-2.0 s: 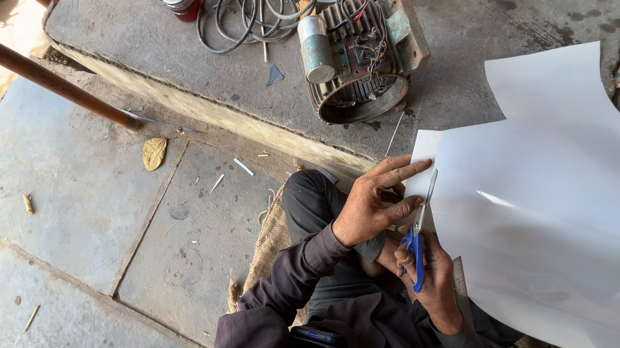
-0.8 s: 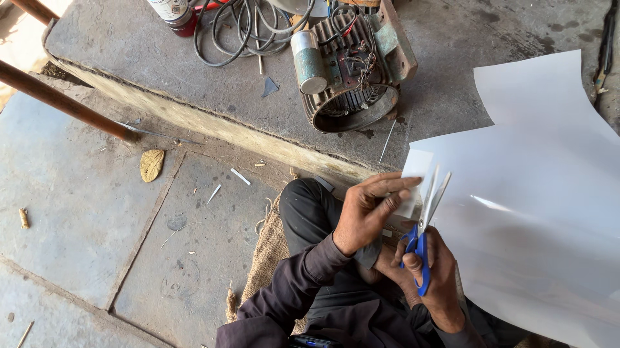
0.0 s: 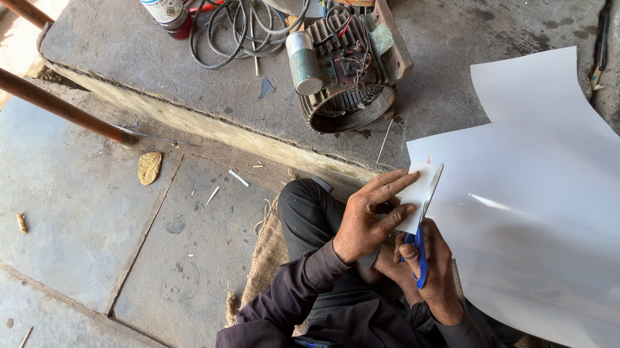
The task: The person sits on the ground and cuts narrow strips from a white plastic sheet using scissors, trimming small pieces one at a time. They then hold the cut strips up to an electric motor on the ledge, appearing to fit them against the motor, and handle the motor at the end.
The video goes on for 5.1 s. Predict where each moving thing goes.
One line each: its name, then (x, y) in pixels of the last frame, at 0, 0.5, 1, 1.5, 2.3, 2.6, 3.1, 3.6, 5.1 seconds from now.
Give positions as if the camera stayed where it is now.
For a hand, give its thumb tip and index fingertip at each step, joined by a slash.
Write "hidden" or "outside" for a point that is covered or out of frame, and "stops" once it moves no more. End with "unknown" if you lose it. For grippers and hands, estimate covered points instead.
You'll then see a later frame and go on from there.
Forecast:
blue-handled scissors: (418, 232) (418, 233) (419, 239) (421, 237) (421, 236) (424, 234) (396, 249) (389, 259) (419, 250)
wide white plastic strip: (415, 197) (417, 198) (416, 201) (416, 202) (415, 202) (415, 204) (388, 195) (369, 196) (379, 249)
narrow white plastic offcut: hidden hidden hidden hidden hidden (445, 179) (405, 211) (379, 232) (379, 232)
left hand: (412, 211)/(416, 177) (413, 212)/(418, 177) (412, 215)/(417, 179) (414, 217)/(418, 181) (414, 217)/(417, 181) (413, 219)/(416, 181) (385, 207)/(370, 161) (361, 206)/(364, 199) (369, 236)/(377, 224)
right hand: (405, 247)/(404, 230) (402, 246)/(404, 230) (406, 255)/(404, 229) (404, 251)/(404, 235) (400, 250)/(404, 235) (400, 248)/(411, 232) (390, 268)/(409, 248) (386, 280)/(384, 262) (375, 248)/(377, 237)

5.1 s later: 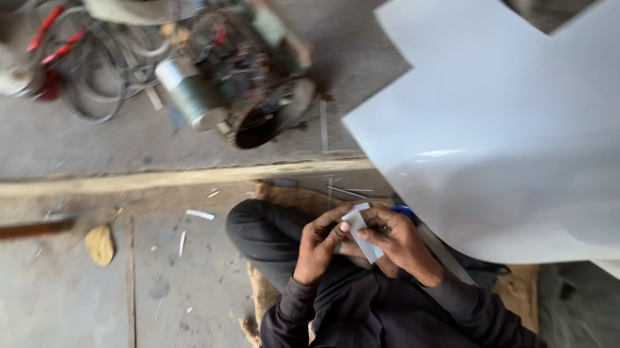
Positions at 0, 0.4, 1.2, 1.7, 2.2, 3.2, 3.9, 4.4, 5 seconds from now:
wide white plastic strip: (362, 233) (345, 229) (330, 231) (345, 243) (363, 245) (380, 243) stops
left hand: (348, 226)/(350, 209) (336, 217)/(338, 213) (318, 227)/(320, 222) (337, 223)/(338, 219) (354, 226)/(355, 222) (369, 228)/(369, 217) (376, 228)/(373, 215) (377, 222)/(375, 214) (377, 223)/(378, 215)
right hand: (358, 234)/(356, 220) (362, 275)/(358, 260) (388, 274)/(377, 271) (400, 291)/(395, 286) (409, 264)/(404, 256) (380, 221)/(378, 214) (388, 225)/(386, 213) stops

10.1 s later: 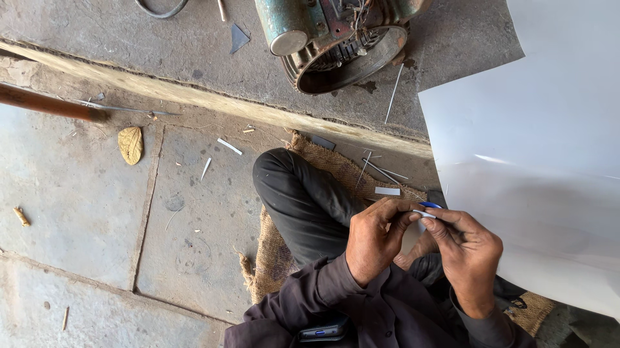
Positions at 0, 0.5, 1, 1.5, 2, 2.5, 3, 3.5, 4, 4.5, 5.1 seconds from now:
wide white plastic strip: (414, 230) (415, 231) (414, 237) (418, 217) (435, 193) (418, 207) (425, 223) (421, 223) (421, 225) (422, 225) (417, 219)
left hand: (417, 216)/(416, 207) (417, 213)/(414, 207) (416, 215)/(420, 206) (416, 212)/(414, 206) (400, 207)/(404, 201) (417, 190)/(419, 179) (424, 201)/(424, 189) (427, 204)/(429, 193) (426, 204)/(426, 195) (427, 203)/(425, 196) (422, 201)/(423, 196)
right hand: (428, 222)/(431, 210) (429, 219)/(433, 209) (433, 218)/(434, 211) (431, 216)/(430, 205) (451, 197)/(443, 191) (432, 190)/(432, 183) (437, 202)/(437, 198) (441, 206)/(443, 195) (438, 207)/(441, 197) stops

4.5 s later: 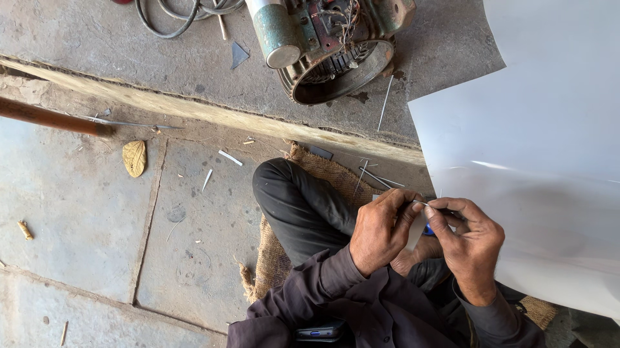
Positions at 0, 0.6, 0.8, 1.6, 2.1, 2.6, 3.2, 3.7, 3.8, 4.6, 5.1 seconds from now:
wide white plastic strip: (416, 227) (412, 222) (415, 215) (393, 109) (418, 109) (424, 110) (425, 110) (426, 111) (426, 111) (415, 134) (402, 149)
steel ruler: (491, 310) (491, 310) (491, 310) (491, 310) (479, 262) (441, 119) (413, 101) (412, 98) (413, 101) (473, 205) (547, 174)
left hand: (420, 206)/(418, 199) (415, 205)/(416, 200) (414, 206)/(415, 201) (441, 118)/(445, 106) (450, 150)/(441, 110) (452, 149)/(444, 110) (442, 153)/(441, 112) (445, 153)/(441, 113) (445, 154)/(439, 114) (411, 152)/(420, 131) (405, 153)/(403, 144)
right hand: (429, 210)/(432, 201) (433, 210)/(433, 203) (429, 212)/(429, 206) (420, 282)/(424, 263) (453, 269)/(461, 244) (465, 136)/(477, 103) (462, 140)/(461, 112) (461, 142)/(462, 112) (461, 144)/(462, 115) (456, 203)/(475, 175) (430, 219)/(442, 193)

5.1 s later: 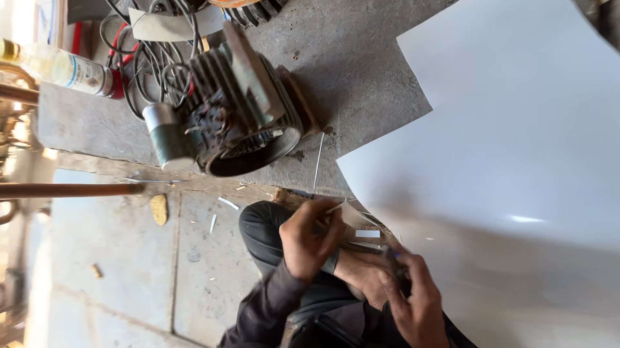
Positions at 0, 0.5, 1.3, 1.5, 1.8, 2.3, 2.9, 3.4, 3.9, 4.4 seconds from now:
wide white plastic strip: (335, 207) (387, 222) (349, 265) (351, 261) (358, 224) (365, 192) (372, 159) stops
steel ruler: (398, 271) (451, 251) (399, 259) (397, 261) (402, 237) (415, 181) (410, 176) (414, 180) (409, 177) (416, 178)
left hand: (339, 211)/(336, 201) (355, 227)/(354, 225) (350, 272)/(351, 253) (346, 266)/(349, 248) (352, 217)/(352, 210) (392, 151)/(386, 146) (407, 205)/(393, 165) (398, 212)/(393, 169) (392, 206)/(391, 166) (394, 202)/(390, 159)
right hand: (381, 272)/(395, 242) (425, 244)/(429, 225) (369, 259)/(378, 250) (368, 259)/(376, 254) (382, 237)/(398, 222) (408, 191)/(413, 162) (406, 187)/(405, 160) (407, 191)/(407, 163) (409, 184)/(404, 152) (412, 194)/(412, 163)

